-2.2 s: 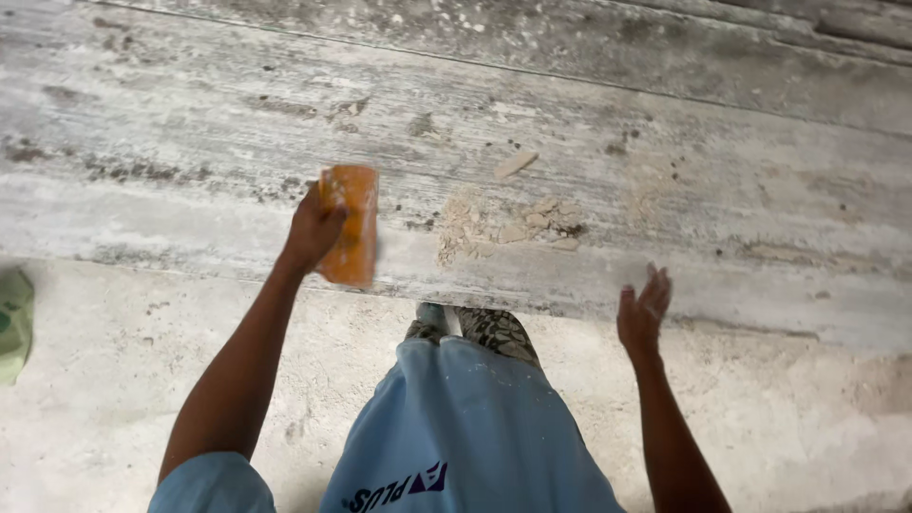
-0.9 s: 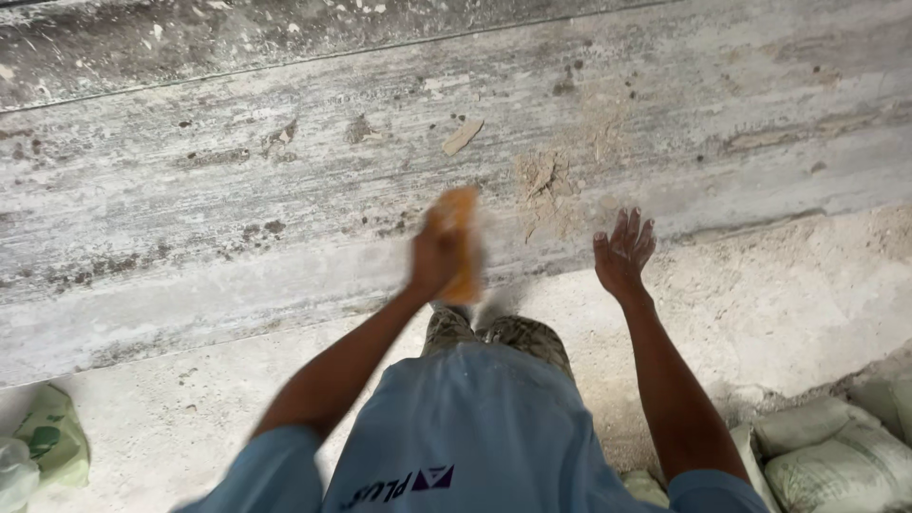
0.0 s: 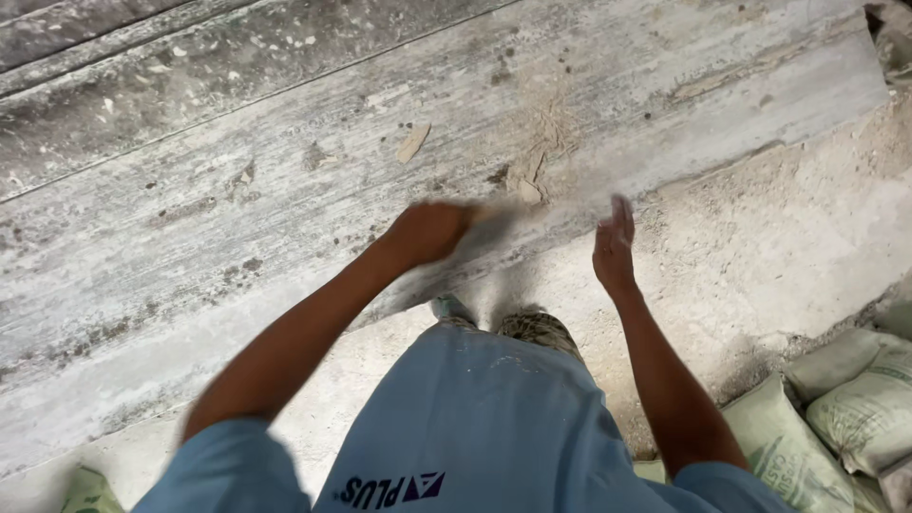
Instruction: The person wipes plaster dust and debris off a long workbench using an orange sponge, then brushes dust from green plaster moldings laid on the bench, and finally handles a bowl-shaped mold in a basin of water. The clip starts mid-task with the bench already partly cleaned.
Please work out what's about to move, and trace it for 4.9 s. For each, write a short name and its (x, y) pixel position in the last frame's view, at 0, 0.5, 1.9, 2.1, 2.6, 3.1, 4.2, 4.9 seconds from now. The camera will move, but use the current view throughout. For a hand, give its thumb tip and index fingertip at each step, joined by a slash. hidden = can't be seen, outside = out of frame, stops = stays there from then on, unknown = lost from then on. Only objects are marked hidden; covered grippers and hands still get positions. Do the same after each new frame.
orange plastic scraper: (477, 214) (550, 216) (635, 233) (591, 236) (622, 220) (632, 209) (673, 194) (703, 186)
left hand: (462, 227)/(473, 218) (569, 240)/(576, 237) (643, 259)/(647, 251) (597, 260)/(608, 246) (633, 241)/(642, 231) (651, 229)/(658, 220) (687, 213)/(694, 203) (713, 208)/(717, 200)
right hand: (599, 217)/(614, 188) (603, 251)/(605, 234) (735, 205)/(684, 201) (738, 215)/(686, 211) (739, 215)/(688, 208) (747, 212)/(697, 206) (822, 163)/(755, 164) (837, 135)/(770, 146)

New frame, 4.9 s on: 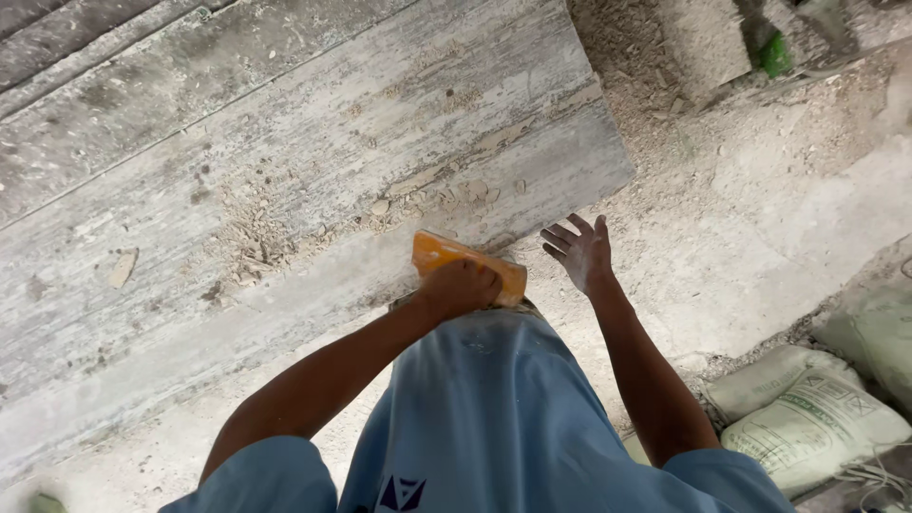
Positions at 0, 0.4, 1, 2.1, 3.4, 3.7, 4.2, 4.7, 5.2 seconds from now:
orange plastic scraper: (469, 265) (442, 277) (508, 243) (188, 356) (267, 203) (71, 263) (376, 98) (268, 280) (264, 267)
pile of plaster debris: (254, 235) (254, 235) (254, 235) (254, 235) (254, 235) (254, 235) (402, 95) (437, 158) (437, 158)
left hand: (479, 288)/(485, 279) (464, 300)/(469, 291) (519, 271)/(522, 263) (157, 358)/(145, 356) (252, 180)/(239, 151) (60, 248)/(41, 230) (365, 71)/(338, 44) (255, 263)/(235, 244) (254, 252)/(241, 232)
right hand: (605, 205)/(564, 206) (594, 181)/(604, 177) (592, 211)/(556, 204) (446, 209)/(449, 215) (392, 212)/(411, 174) (506, 222)/(530, 196) (511, 152)/(518, 126) (511, 161)/(515, 126) (572, 130)/(577, 117)

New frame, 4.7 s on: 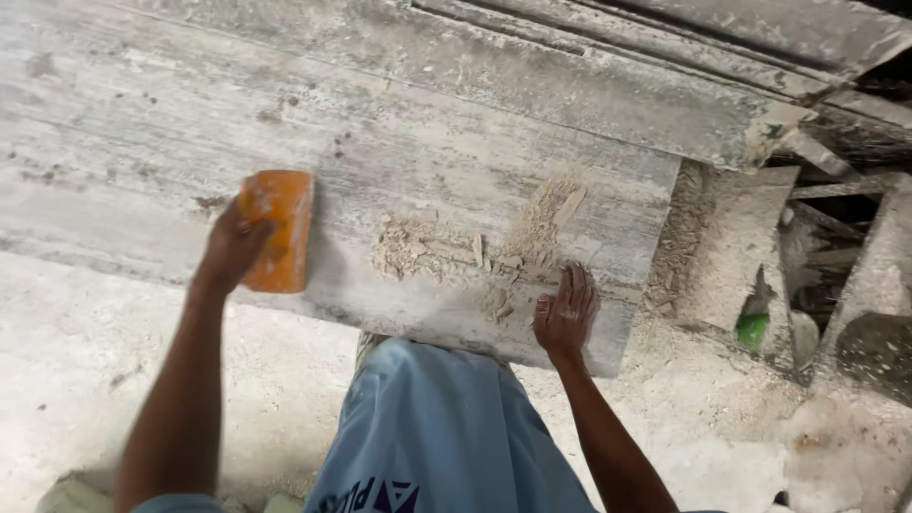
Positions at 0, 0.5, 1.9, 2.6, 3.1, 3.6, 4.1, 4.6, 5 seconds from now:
orange plastic scraper: (276, 231) (285, 225) (233, 232) (427, 261) (334, 255) (526, 269) (603, 284) (348, 161) (640, 239)
pile of plaster debris: (492, 245) (492, 245) (492, 245) (516, 254) (523, 260) (602, 291) (606, 316) (586, 322) (602, 317)
left hand: (278, 211)/(273, 179) (287, 208)/(290, 181) (239, 214)/(244, 193) (425, 239)/(415, 215) (331, 243)/(331, 226) (531, 257)/(529, 235) (619, 274)/(601, 253) (363, 137)/(366, 119) (662, 216)/(655, 186)
right hand: (543, 292)/(565, 266) (605, 310)/(614, 299) (554, 312)/(581, 295) (557, 329)/(592, 320) (622, 324)/(650, 323) (626, 316)/(646, 307) (620, 319)/(639, 310) (619, 318)/(635, 314) (619, 321)/(634, 315)

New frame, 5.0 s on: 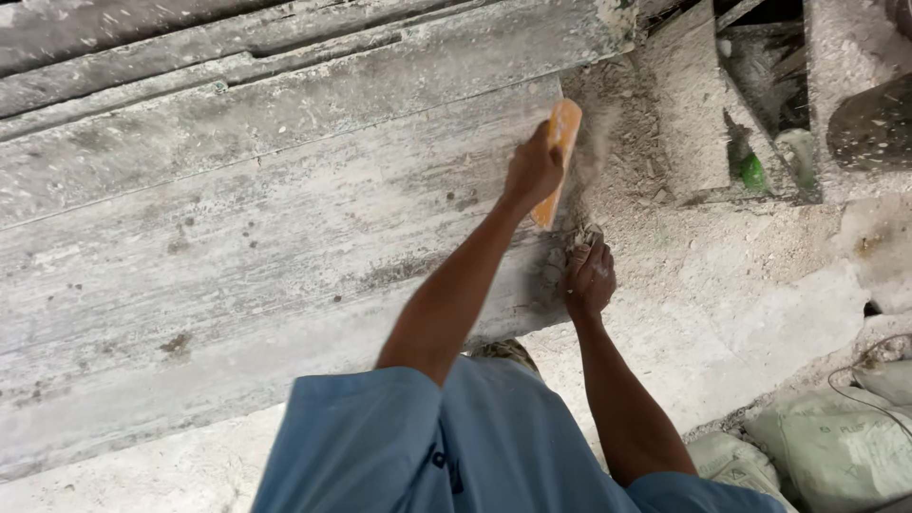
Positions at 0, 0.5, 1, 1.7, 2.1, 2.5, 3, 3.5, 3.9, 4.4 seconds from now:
orange plastic scraper: (557, 162) (450, 137) (463, 247) (599, 230) (531, 173) (403, 260) (533, 184) (439, 289) (457, 324) (196, 487)
pile of plaster debris: (577, 245) (563, 250) (550, 258) hidden hidden hidden hidden hidden hidden hidden
left hand: (562, 132)/(544, 107) (475, 127)/(451, 109) (471, 230)/(470, 213) (614, 236)/(609, 243) (520, 185)/(525, 168) (406, 232)/(398, 215) (539, 164)/(530, 141) (432, 300)/(431, 289) (451, 310)/(449, 307) (173, 494)/(165, 480)
right hand: (584, 245)/(598, 231) (578, 245)/(594, 233) (579, 234)/(594, 222) (623, 245)/(621, 222) (605, 225)/(595, 214) (592, 223)/(585, 205) (610, 223)/(607, 201) (588, 224)/(600, 201) (502, 253)/(506, 227) (268, 448)/(278, 444)

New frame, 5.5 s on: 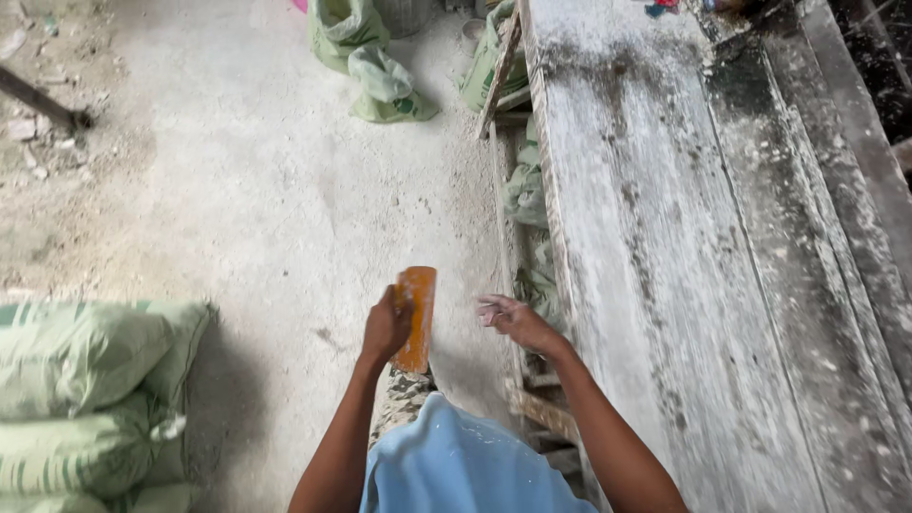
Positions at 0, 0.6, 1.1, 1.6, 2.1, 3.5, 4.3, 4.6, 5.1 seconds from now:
orange plastic scraper: (413, 319) (464, 174) (491, 97) (595, 19) (646, 19) (657, 13) stops
long dark green cornice mold: (805, 328) (805, 328) (805, 328) (805, 328) (805, 328) (808, 342) (760, 377) (643, 393) (584, 339)
left hand: (414, 297)/(404, 290) (459, 142)/(453, 126) (486, 66)/(485, 64) outside outside (743, 127)/(792, 104) (665, 124)/(675, 129) (556, 140)/(560, 137) (521, 109)/(527, 105)
right hand: (486, 318)/(477, 297) (517, 136)/(479, 140) (583, 103)/(573, 119) (630, 90)/(619, 96) (642, 112)/(633, 116) (622, 172)/(647, 209) (678, 328)/(680, 351) (690, 432)/(678, 412) (613, 343)/(611, 338)

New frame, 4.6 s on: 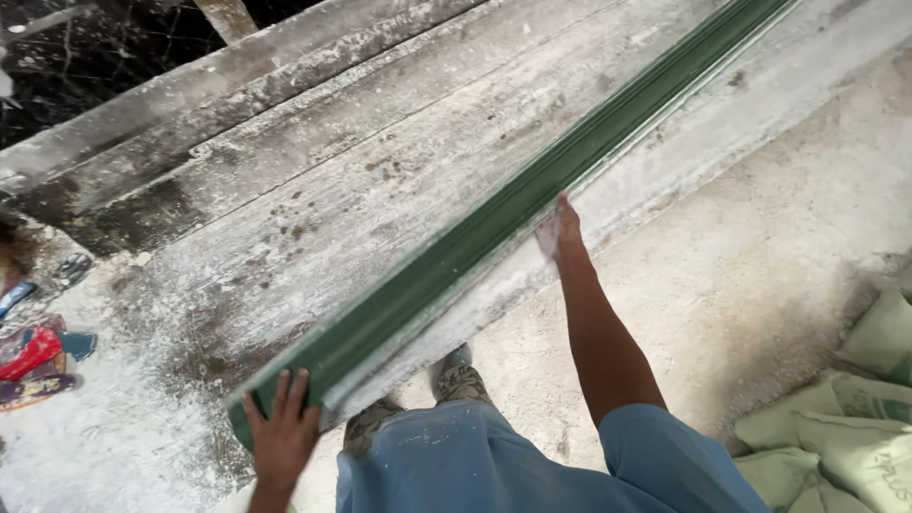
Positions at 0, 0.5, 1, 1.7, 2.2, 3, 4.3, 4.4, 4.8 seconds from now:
long dark green cornice mold: (520, 207) (501, 282) (505, 285) (504, 277) (498, 276) (572, 180) stops
long olive green cornice mold: (285, 125) (285, 125) (285, 125) (285, 125) (285, 125) (285, 125) (408, 120) (423, 136) (454, 187)
left hand: (314, 409)/(312, 407) (272, 465)/(266, 461) (304, 439)/(299, 443) (247, 435)/(241, 454) (260, 416)/(258, 450) (202, 313)/(191, 295) (250, 261)/(251, 247) (282, 297)/(277, 274) (265, 360)/(261, 341)
right hand: (568, 178)/(542, 183) (531, 264)/(514, 262) (538, 260)/(569, 255) (499, 288)/(541, 271) (504, 281)/(543, 267) (440, 245)/(448, 241) (501, 79)/(515, 88) (512, 98)/(517, 109) (506, 180)/(522, 191)

